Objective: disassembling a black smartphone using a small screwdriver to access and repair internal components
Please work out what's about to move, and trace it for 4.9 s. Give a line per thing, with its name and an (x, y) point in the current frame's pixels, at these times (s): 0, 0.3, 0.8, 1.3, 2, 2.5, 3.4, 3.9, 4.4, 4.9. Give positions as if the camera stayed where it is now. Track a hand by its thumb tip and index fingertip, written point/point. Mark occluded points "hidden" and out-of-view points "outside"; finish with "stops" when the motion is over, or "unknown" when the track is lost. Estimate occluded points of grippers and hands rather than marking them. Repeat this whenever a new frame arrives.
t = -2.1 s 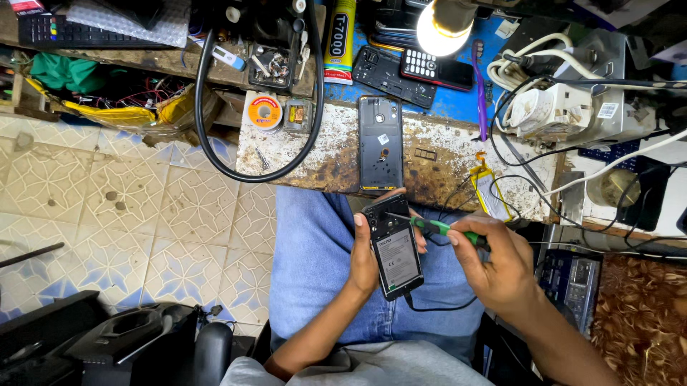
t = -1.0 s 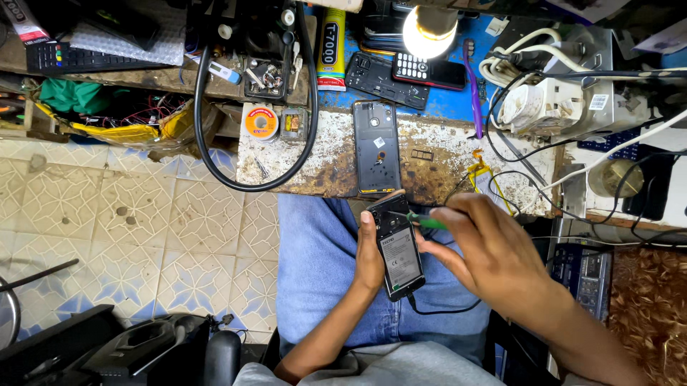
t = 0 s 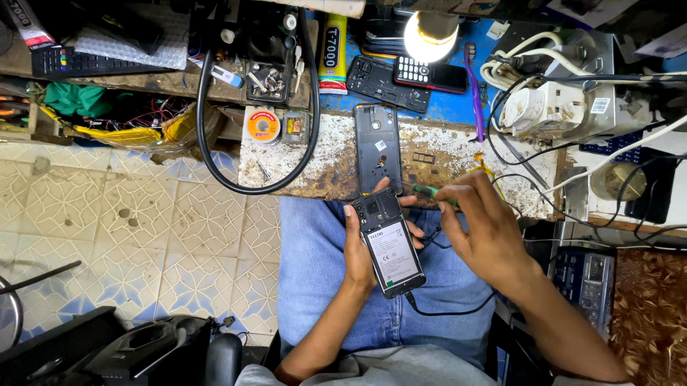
black smartphone with exposed battery: (389, 243) (387, 240) (390, 244) (402, 260) (405, 263) (409, 269) (413, 268) (414, 271) (417, 274) (420, 275)
small green and black screwdriver: (434, 193) (426, 196) (461, 243) (430, 240) (433, 249) (447, 246) (459, 204) (459, 199) (466, 194) (466, 190)
black plastic motherboard cover: (377, 209) (375, 205) (379, 208) (395, 224) (401, 226) (408, 227) (419, 206) (420, 204) (426, 204) (429, 209)
left hand: (346, 206)/(388, 179) (342, 204)/(388, 177) (346, 206)/(398, 182) (365, 230)/(422, 228) (364, 218)/(426, 216) (376, 227)/(432, 230) (378, 225)/(449, 242) (380, 228)/(452, 250) (382, 230)/(455, 253) (388, 234)/(459, 259)
right hand: (445, 203)/(440, 196) (438, 206)/(431, 198) (443, 234)/(443, 228) (417, 236)/(406, 214) (420, 237)/(409, 218) (429, 235)/(418, 217) (433, 197)/(425, 190) (432, 198)/(426, 186) (437, 197)/(429, 187) (439, 195)/(432, 190)

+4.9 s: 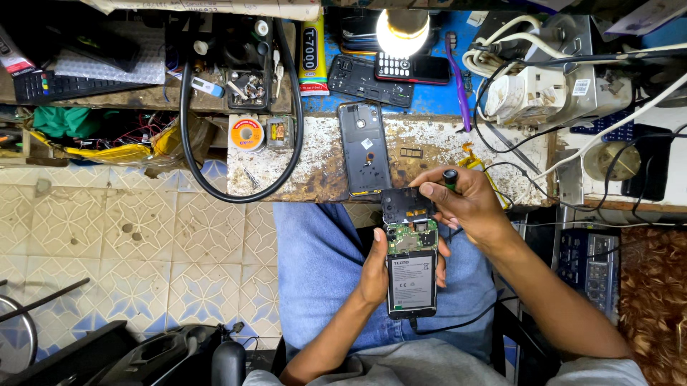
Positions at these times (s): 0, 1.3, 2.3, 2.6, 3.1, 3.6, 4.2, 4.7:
black smartphone with exposed battery: (411, 269) (417, 279) (403, 264) (399, 259) (403, 259) (402, 258) (400, 256) (405, 259)
small green and black screwdriver: (451, 180) (487, 157) (450, 216) (429, 197) (448, 204) (424, 235) (418, 243) (418, 243)
black plastic motherboard cover: (407, 204) (437, 166) (418, 164) stops
left hand: (376, 230)/(449, 250) (388, 235)/(453, 230) (367, 230)/(430, 213) (362, 223)/(420, 204) (364, 216)/(437, 230) (367, 223)/(423, 227) (361, 217)/(415, 206) (372, 215)/(417, 221)
right hand: (425, 188)/(417, 183) (457, 156)/(453, 150) (441, 197)/(439, 190) (432, 190)/(428, 179) (427, 200)/(421, 193) (418, 231)/(404, 222) (407, 236)/(396, 226) (404, 238)/(408, 236)

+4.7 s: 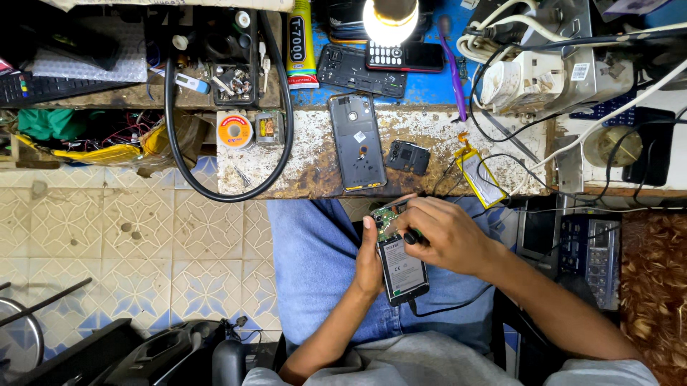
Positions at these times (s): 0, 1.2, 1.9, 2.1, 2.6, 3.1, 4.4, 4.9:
black smartphone with exposed battery: (399, 253) (393, 249) (394, 241) (394, 241) (394, 229) (392, 225) (386, 242) (389, 243)
small green and black screwdriver: (412, 237) (427, 237) (418, 228) (418, 227) (424, 203) (424, 199) (398, 242) (400, 239)
left hand: (365, 209)/(411, 214) (354, 215)/(370, 201) (364, 211)/(362, 216) (364, 211)/(362, 215) (362, 205)/(360, 207) (358, 211)/(356, 208) (336, 216)/(394, 183) (347, 217)/(400, 186)
right hand: (397, 232)/(402, 230) (400, 240)/(399, 242) (402, 236)/(399, 235) (403, 236)/(400, 234) (409, 216)/(406, 216) (411, 213)/(409, 213) (382, 242)/(371, 228) (389, 241)/(386, 237)

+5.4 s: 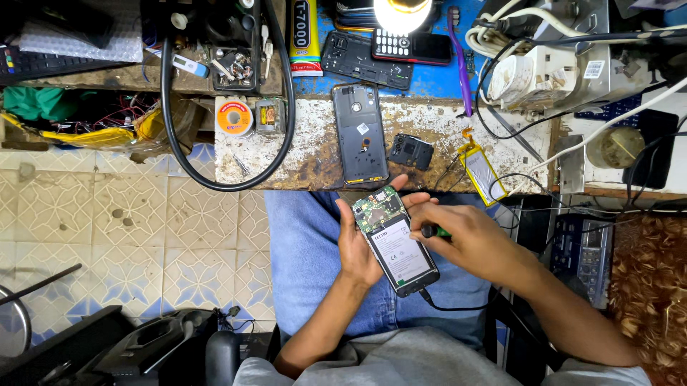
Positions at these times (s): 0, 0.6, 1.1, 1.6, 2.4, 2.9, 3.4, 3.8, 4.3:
black smartphone with exposed battery: (395, 240) (395, 241) (397, 242) (401, 243) (396, 242) (396, 243) (377, 230) (367, 226) (362, 225)
small green and black screwdriver: (435, 231) (417, 234) (418, 227) (421, 224) (415, 227) (415, 231) (442, 179) (405, 121) (429, 114)
left hand: (335, 201)/(404, 176) (336, 207)/(403, 177) (350, 215)/(412, 183) (356, 212)/(416, 184) (346, 208)/(408, 181) (343, 207)/(408, 181) (314, 202)/(369, 171) (303, 201)/(357, 168) (295, 203)/(347, 167)
right hand: (418, 237)/(413, 227) (407, 232)/(393, 216) (418, 236)/(412, 219) (415, 234)/(411, 218) (411, 233)/(401, 220) (408, 235)/(402, 230) (445, 196)/(425, 171) (423, 131)/(405, 118) (396, 230)/(391, 215)

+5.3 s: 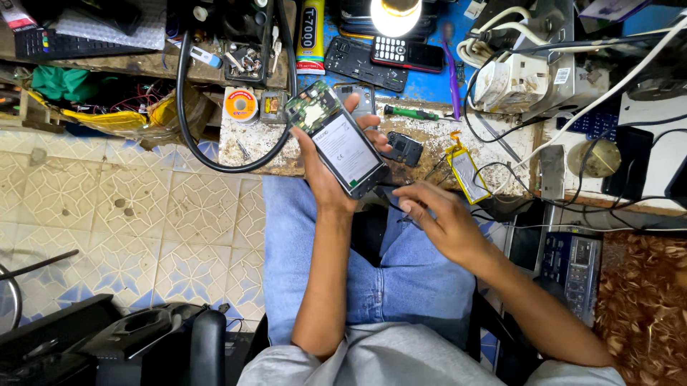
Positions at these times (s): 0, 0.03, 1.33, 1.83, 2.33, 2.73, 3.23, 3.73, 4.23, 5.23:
black smartphone with exposed battery: (337, 139) (339, 135) (307, 139) (306, 139) (307, 140) (311, 140) (317, 141) (319, 141) (317, 140) (352, 158)
small green and black screwdriver: (416, 114) (416, 114) (390, 164) (366, 187) (359, 196) (357, 192) (353, 195) (353, 190) (354, 188) (388, 138)
left hand: (291, 133)/(355, 96) (292, 128)/(359, 93) (258, 139)/(315, 97) (259, 140)/(316, 97) (266, 143)/(319, 96) (268, 141)/(322, 99) (273, 141)/(327, 101) (275, 140)/(328, 102) (274, 140)/(326, 102) (327, 136)/(370, 126)
right hand: (404, 200)/(393, 190) (407, 196)/(395, 189) (388, 172)/(415, 124) (361, 191)/(374, 181) (355, 202)/(364, 198) (365, 197)/(381, 197) (360, 208)/(355, 206) (367, 194)/(363, 184) (365, 193)/(357, 188) (396, 144)/(393, 137)

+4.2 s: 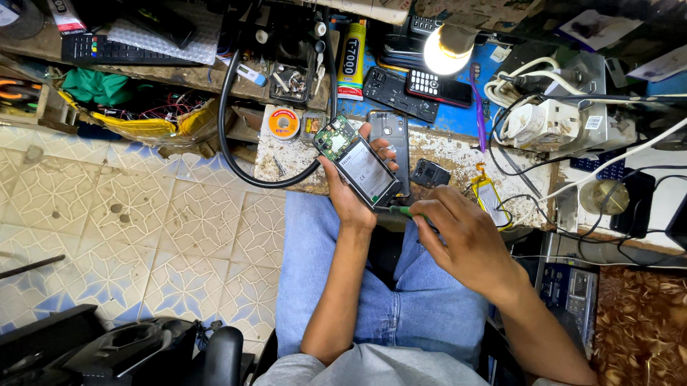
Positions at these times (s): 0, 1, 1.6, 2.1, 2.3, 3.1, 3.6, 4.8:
black smartphone with exposed battery: (357, 162) (387, 181) (381, 179) (379, 175) (380, 176) (384, 174) (379, 170) (372, 170)
small green and black screwdriver: (407, 211) (435, 166) (450, 217) (453, 233) (453, 232) (436, 231) (447, 225) (441, 213)
left hand: (318, 159)/(368, 127) (367, 159)/(404, 151) (363, 155)/(402, 146) (365, 159)/(401, 140) (367, 160)/(401, 141) (382, 164)/(403, 140) (373, 159)/(396, 137) (362, 157)/(387, 133)
right hand: (416, 217)/(409, 211) (442, 172)/(440, 165) (461, 215)/(456, 210) (471, 236)/(465, 234) (468, 234)/(462, 234) (453, 247)/(435, 234) (441, 249)/(456, 213) (436, 229)/(441, 201)

